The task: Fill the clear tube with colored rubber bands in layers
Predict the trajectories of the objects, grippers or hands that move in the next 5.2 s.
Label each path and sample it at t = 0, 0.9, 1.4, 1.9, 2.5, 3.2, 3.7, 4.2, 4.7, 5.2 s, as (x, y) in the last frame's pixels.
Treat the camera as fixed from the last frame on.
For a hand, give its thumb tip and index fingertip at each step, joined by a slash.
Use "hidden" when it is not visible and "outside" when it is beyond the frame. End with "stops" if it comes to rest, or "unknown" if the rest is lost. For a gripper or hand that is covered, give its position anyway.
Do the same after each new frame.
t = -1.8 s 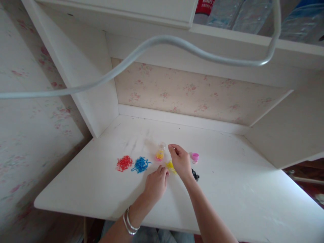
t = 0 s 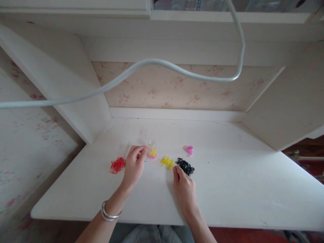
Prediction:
yellow rubber band: (173, 167) (152, 139) hidden hidden hidden hidden hidden hidden hidden hidden
yellow rubber band: hidden hidden hidden (158, 161) (151, 142) hidden hidden hidden hidden hidden
yellow rubber band: hidden hidden hidden hidden hidden (171, 170) (174, 173) (170, 169) (152, 137) hidden
left hand: (147, 149)/(149, 148) (161, 167)/(162, 168) (159, 164)/(161, 165) (157, 160)/(159, 162) (148, 139)/(150, 141) (145, 149)/(147, 151) (162, 171)/(161, 169) (161, 166)/(161, 166) stops
right hand: (176, 171)/(173, 169) (154, 138)/(153, 140) (162, 143)/(162, 146) (169, 171)/(168, 170) (172, 171)/(171, 168) (174, 171)/(173, 170) (176, 176)/(175, 174) (171, 170)/(169, 172) (152, 139)/(153, 140) (156, 140)/(157, 141)

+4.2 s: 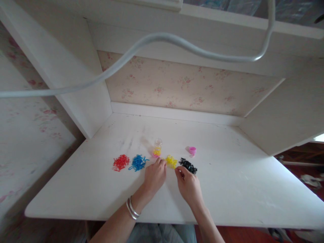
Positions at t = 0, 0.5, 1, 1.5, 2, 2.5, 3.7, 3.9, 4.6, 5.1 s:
yellow rubber band: (175, 169) (160, 136) hidden hidden hidden hidden hidden hidden hidden hidden
yellow rubber band: hidden hidden hidden hidden (168, 161) (157, 140) hidden hidden hidden hidden
left hand: (166, 166)/(165, 166) (165, 165)/(165, 166) (164, 165)/(164, 165) (164, 162)/(167, 162) (167, 163)/(168, 164) (155, 141)/(155, 141) (167, 169)/(167, 167) (173, 172)/(169, 167) (168, 166)/(167, 167) (174, 171)/(175, 162)
right hand: (177, 170)/(174, 171) (161, 138)/(161, 140) (165, 139)/(164, 140) (176, 170)/(173, 169) (179, 171)/(175, 173) (179, 171)/(176, 173) (180, 169)/(177, 167) (181, 169)/(177, 166) (187, 168)/(184, 166) (180, 170)/(177, 168)

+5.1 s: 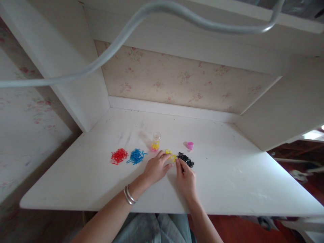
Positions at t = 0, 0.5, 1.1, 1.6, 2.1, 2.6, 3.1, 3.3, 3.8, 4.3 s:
yellow rubber band: (175, 158) (175, 160) (174, 160) (172, 160) (173, 160) (177, 156) (160, 134) (157, 135) hidden hidden
yellow rubber band: hidden hidden hidden hidden (169, 156) (170, 157) (170, 157) (170, 157) (170, 158) (158, 138)
left hand: (172, 164)/(173, 155) (174, 163)/(174, 165) (175, 161)/(175, 161) (173, 159)/(174, 162) (170, 156)/(170, 159) (171, 156)/(171, 158) (170, 159)/(168, 162) (170, 160)/(169, 162) (170, 158)/(171, 162) (158, 140)/(157, 141)
right hand: (178, 162)/(174, 161) (178, 162)/(174, 162) (176, 163)/(173, 162) (175, 165)/(171, 163) (176, 164)/(173, 163) (181, 158)/(178, 157) (164, 132)/(162, 135) (161, 133)/(159, 134) (174, 164)/(171, 166) (169, 171)/(167, 167)

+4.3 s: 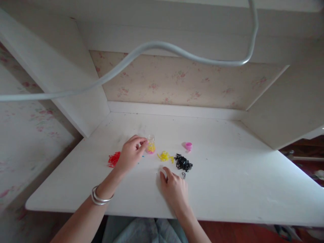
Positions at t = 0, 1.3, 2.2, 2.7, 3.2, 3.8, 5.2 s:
yellow rubber band: hidden (164, 160) (165, 160) (160, 146) hidden hidden hidden
yellow rubber band: hidden hidden hidden hidden (160, 161) (161, 165) (165, 167)
left hand: (148, 142)/(149, 144) (156, 168)/(157, 164) (156, 161)/(158, 161) (155, 161)/(159, 162) (158, 164)/(158, 164) (158, 164)/(159, 165) (165, 167)/(167, 167)
right hand: (164, 174)/(162, 169) (166, 162)/(164, 164) (167, 160)/(165, 161) (161, 146)/(161, 149) unknown

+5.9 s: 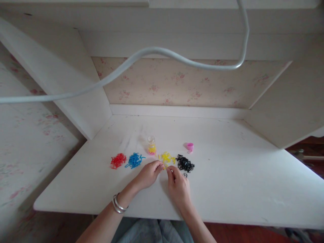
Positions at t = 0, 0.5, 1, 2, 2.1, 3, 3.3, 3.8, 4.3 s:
yellow rubber band: (166, 167) (158, 157) (150, 138) (151, 138) hidden hidden hidden hidden hidden
yellow rubber band: hidden hidden hidden hidden hidden (166, 166) (166, 165) (166, 161) (151, 136)
left hand: (164, 166)/(164, 171) (157, 158)/(158, 159) (148, 137)/(149, 136) (148, 139)/(150, 138) (148, 140)/(149, 139) (159, 163)/(160, 164) (158, 163)/(160, 163) (157, 161)/(158, 165) (155, 160)/(156, 165)
right hand: (169, 170)/(166, 170) (169, 171)/(169, 168) (171, 170)/(169, 172) (171, 170)/(169, 171) (171, 170)/(169, 171) (171, 169)/(168, 170) (171, 169)/(168, 170) (168, 163)/(166, 162) (154, 137)/(153, 138)

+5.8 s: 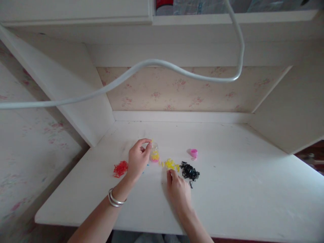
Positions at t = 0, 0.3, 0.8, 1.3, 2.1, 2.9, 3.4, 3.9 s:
yellow rubber band: hidden hidden (168, 169) (168, 168) (157, 147) hidden hidden hidden
yellow rubber band: hidden hidden hidden (162, 164) hidden (158, 160) (158, 158) (153, 143)
left hand: (151, 144)/(151, 142) (151, 145)/(151, 141) (154, 161)/(156, 160) (160, 167)/(160, 167) (157, 168)/(158, 169) (156, 164)/(158, 164) (157, 159)/(159, 160) (151, 142)/(151, 142)
right hand: (170, 174)/(169, 175) (170, 173)/(169, 173) (169, 173)/(168, 174) (170, 174)/(169, 172) (160, 148)/(160, 149) (167, 156)/(167, 158) (166, 169)/(164, 170) (167, 169)/(166, 171)

